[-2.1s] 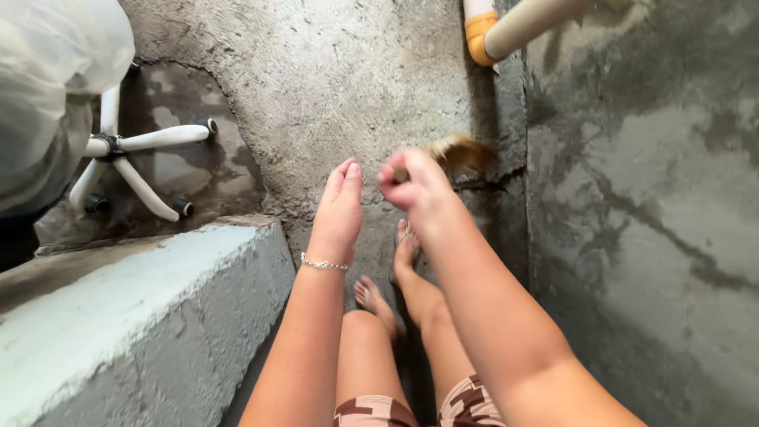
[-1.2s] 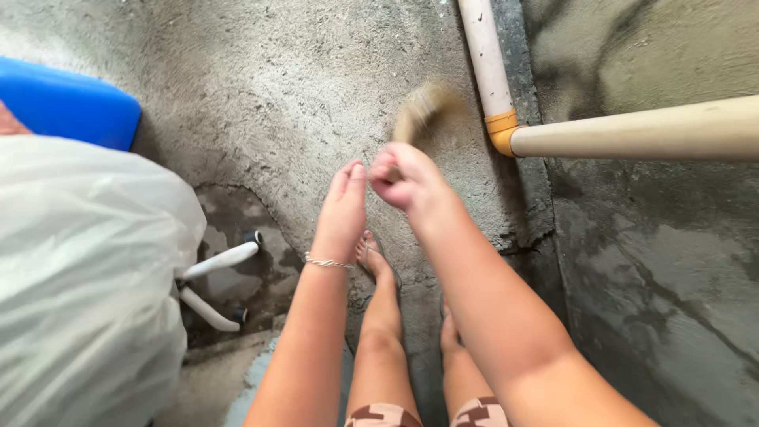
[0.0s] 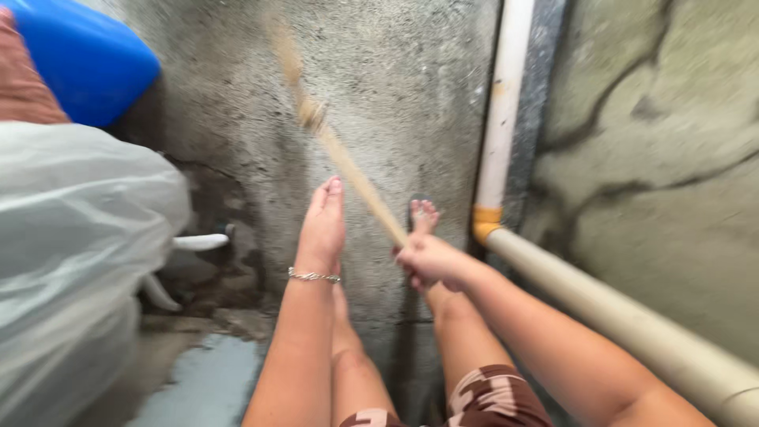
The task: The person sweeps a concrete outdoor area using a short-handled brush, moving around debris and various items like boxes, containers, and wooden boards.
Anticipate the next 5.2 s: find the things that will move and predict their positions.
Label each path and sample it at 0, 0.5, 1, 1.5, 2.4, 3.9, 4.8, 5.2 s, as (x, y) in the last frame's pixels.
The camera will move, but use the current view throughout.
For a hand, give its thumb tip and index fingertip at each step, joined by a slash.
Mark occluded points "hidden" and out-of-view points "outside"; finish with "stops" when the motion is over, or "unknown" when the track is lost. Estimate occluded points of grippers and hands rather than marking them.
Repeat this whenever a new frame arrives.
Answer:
short straw broom with wooden handle: (328, 142) (383, 113) (341, 162) (359, 76) (277, 41) (528, 1) outside (469, 208)
left hand: (335, 185)/(340, 180) (332, 164)/(337, 158) (323, 175)/(328, 169) (325, 154)/(329, 151) outside outside outside outside
right hand: (399, 256)/(393, 260) (464, 121)/(462, 123) (431, 240)/(431, 245) (424, 87)/(427, 87) (361, 49)/(357, 60) (511, 102)/(515, 106) (434, 31)/(435, 31) (446, 159)/(444, 164)

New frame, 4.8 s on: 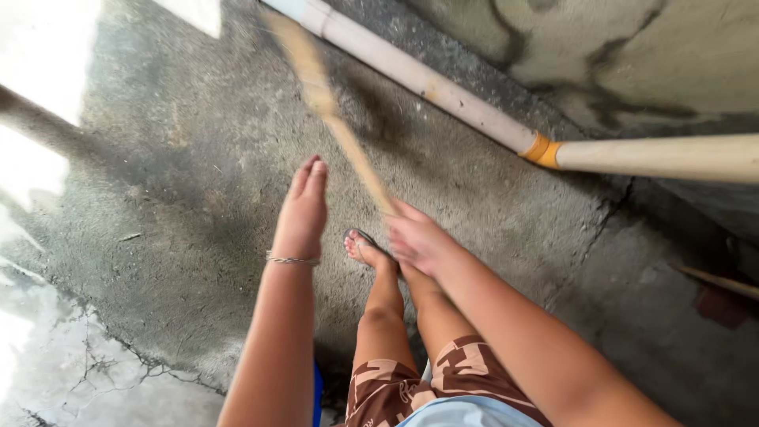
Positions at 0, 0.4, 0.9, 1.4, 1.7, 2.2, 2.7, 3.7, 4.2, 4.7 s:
short straw broom with wooden handle: (338, 128) (529, 225) (119, 33) (204, 70) (141, 20) (330, 128) (208, 143) (353, 152) (174, 52) (321, 233)
left hand: (323, 165)/(322, 155) (327, 161)/(328, 151) (156, 136)/(169, 132) (121, 118)/(143, 119) (169, 118)/(187, 121) (243, 154)/(257, 155) (260, 207)/(271, 202) (256, 156)/(263, 154) (207, 170)/(219, 174) (223, 188)/(231, 191)
right hand: (391, 222)/(386, 209) (475, 215)/(478, 221) (198, 93)/(203, 89) (193, 87)/(203, 95) (257, 69)/(252, 61) (341, 60)/(354, 53) (279, 70)/(295, 68) (363, 77)/(370, 84) (221, 45)/(234, 48) (317, 166)/(319, 159)

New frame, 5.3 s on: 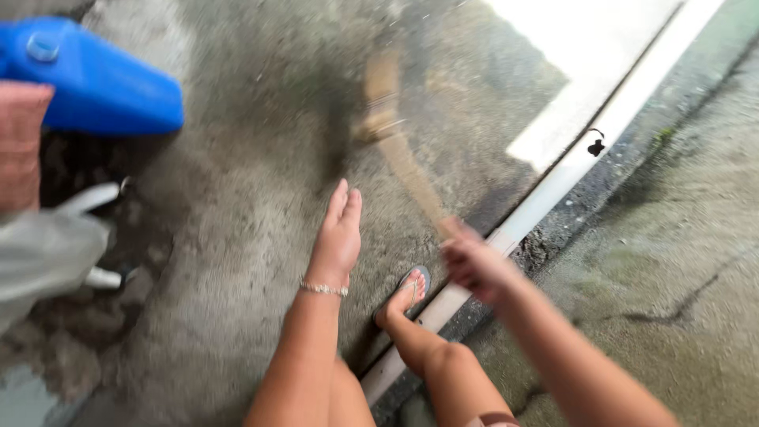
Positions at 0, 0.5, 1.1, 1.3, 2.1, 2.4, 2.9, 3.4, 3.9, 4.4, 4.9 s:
short straw broom with wooden handle: (394, 148) (293, 126) (166, 58) (163, 55) outside outside outside outside outside outside outside
blue plastic water jug: (83, 77) (83, 77) (83, 77) (83, 77) (83, 77) (83, 77) (76, 107) (55, 100) (26, 80) stops
left hand: (354, 193)/(346, 181) (287, 158)/(282, 150) (166, 103)/(177, 105) (139, 100)/(153, 104) outside/(33, 16) (39, 48)/(5, 71) (42, 93)/(9, 102) (49, 100)/(22, 94) outside outside outside
right hand: (448, 237)/(440, 241) (370, 155)/(364, 156) (246, 112)/(241, 103) (240, 60)/(229, 62) outside outside outside outside outside outside outside

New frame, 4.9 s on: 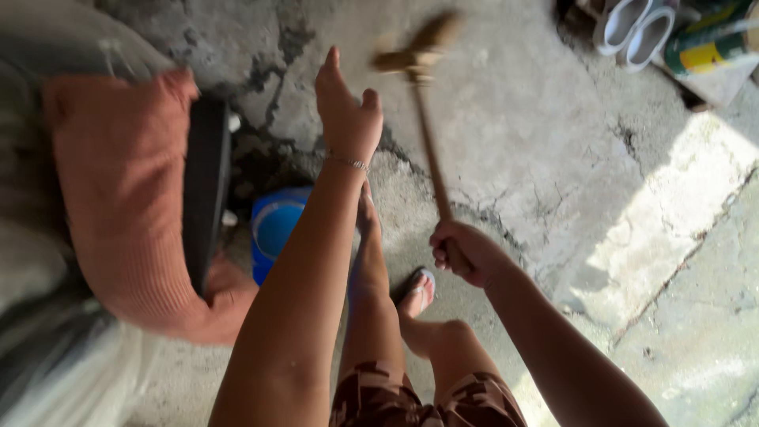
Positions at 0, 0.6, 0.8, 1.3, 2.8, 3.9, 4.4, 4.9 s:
short straw broom with wooden handle: (421, 109) outside outside outside outside outside outside outside
left hand: (366, 91)/(328, 49) outside outside outside outside outside outside outside
right hand: (437, 229)/(435, 234) (327, 41)/(323, 40) (453, 47)/(453, 53) (415, 13)/(413, 17) outside outside outside outside

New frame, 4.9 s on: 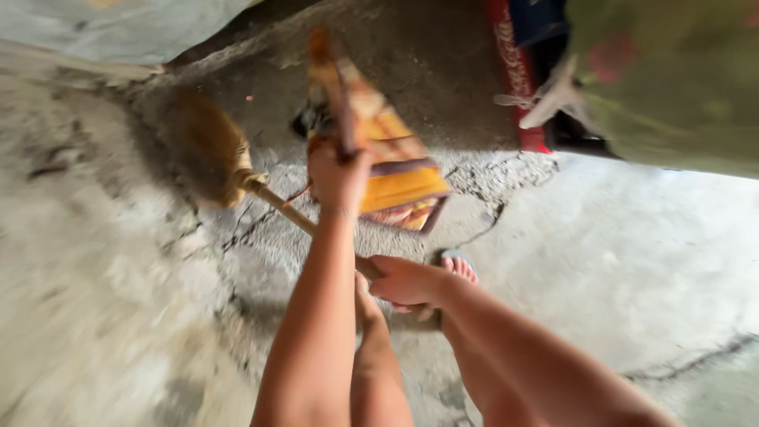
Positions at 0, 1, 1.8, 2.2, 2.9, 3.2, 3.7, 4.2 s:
short straw broom with wooden handle: (267, 195) (413, 49) (423, 91) (427, 124) (388, 198) (180, 232) (497, 263) (496, 227)
orange patterned cloth mat: (374, 148) (206, 166) (198, 189) (199, 189) (163, 211) (111, 205) (204, 203) (336, 174)
left hand: (374, 141)/(366, 135) (195, 146)/(179, 129) (179, 202)/(163, 189) (174, 214)/(158, 199) (89, 256)/(75, 273) (35, 272)/(14, 273) (158, 242)/(139, 208) (331, 215)/(310, 198)
right hand: (371, 289)/(364, 282) (427, 168)/(422, 174) (403, 175)/(401, 174) (368, 187)/(367, 189) (332, 337)/(350, 303) (229, 309)/(222, 294) (455, 353)/(463, 350) (508, 312)/(506, 305)

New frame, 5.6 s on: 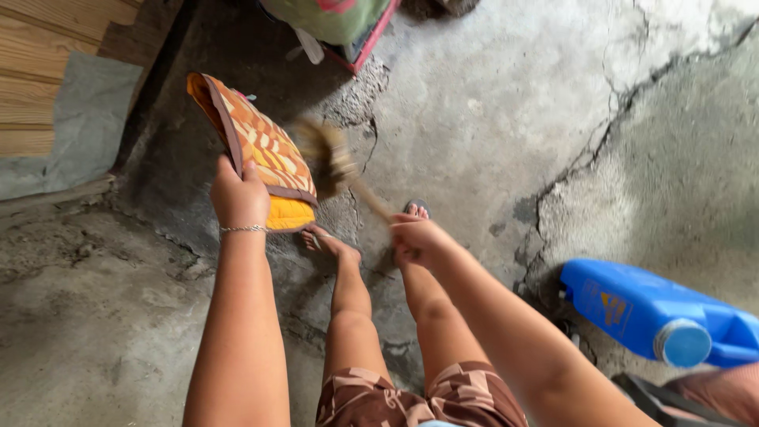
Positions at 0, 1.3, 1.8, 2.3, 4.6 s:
short straw broom with wooden handle: (353, 184) outside outside (108, 239) outside
orange patterned cloth mat: (259, 152) (211, 133) stops
wooden door with gray patch: (65, 89) outside outside outside hidden
left hand: (252, 163)/(243, 161) outside (24, 90)/outside (131, 178)/(95, 178) unknown
right hand: (395, 226)/(392, 214) (79, 179)/(84, 130) (77, 138)/(77, 79) (203, 253)/(193, 238) (37, 116)/(32, 103)

